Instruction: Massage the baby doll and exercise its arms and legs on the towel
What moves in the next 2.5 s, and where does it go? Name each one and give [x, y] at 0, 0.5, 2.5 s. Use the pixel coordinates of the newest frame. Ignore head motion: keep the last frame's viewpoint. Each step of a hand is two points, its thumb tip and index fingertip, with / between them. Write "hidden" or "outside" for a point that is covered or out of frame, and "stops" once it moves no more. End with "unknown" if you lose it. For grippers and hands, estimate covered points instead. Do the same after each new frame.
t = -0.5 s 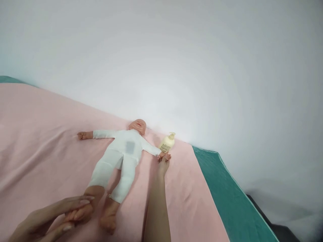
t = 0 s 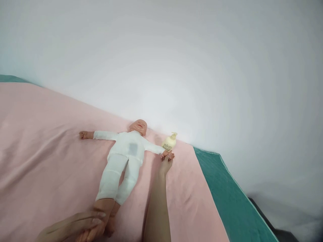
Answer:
right hand: [170, 151]/[167, 154] [144, 152]/[145, 145] [139, 153]/[140, 146]

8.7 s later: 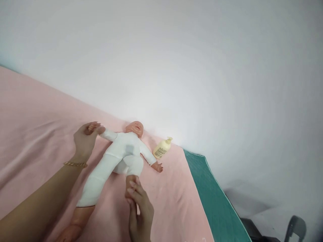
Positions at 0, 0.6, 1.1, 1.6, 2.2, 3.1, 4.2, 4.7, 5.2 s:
left hand: [103, 127]/[100, 123] [122, 146]/[129, 143] unknown
right hand: [131, 197]/[127, 190] [132, 179]/[133, 169] [110, 235]/[114, 218] [106, 233]/[117, 211] [130, 179]/[132, 163] [109, 234]/[116, 213] [126, 189]/[127, 174] [111, 230]/[114, 214] [106, 231]/[111, 218]

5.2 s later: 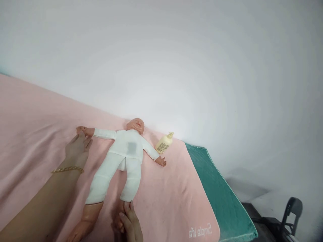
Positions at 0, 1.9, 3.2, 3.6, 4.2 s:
left hand: [82, 129]/[87, 129] [96, 130]/[93, 127] [90, 131]/[89, 131] [88, 130]/[88, 133] [124, 144]/[124, 139]
right hand: [117, 225]/[120, 212] [130, 210]/[134, 192] [126, 220]/[131, 199] [120, 225]/[124, 205] [139, 176]/[141, 160]

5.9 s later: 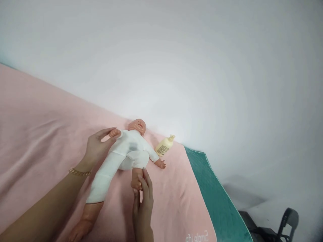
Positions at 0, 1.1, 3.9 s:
baby doll with white cloth body: [128, 148] [128, 149] [148, 169]
left hand: [119, 135]/[117, 129] [107, 129]/[108, 125] [152, 163]/[157, 147]
right hand: [138, 188]/[139, 174] [117, 223]/[119, 211] unknown

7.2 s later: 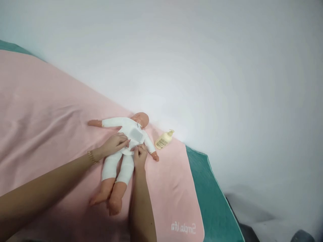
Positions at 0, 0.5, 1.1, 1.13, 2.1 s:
right hand: [136, 147]/[130, 150] [135, 144]/[130, 147] [137, 144]/[132, 144] [137, 144]/[132, 144] [142, 130]/[136, 132]

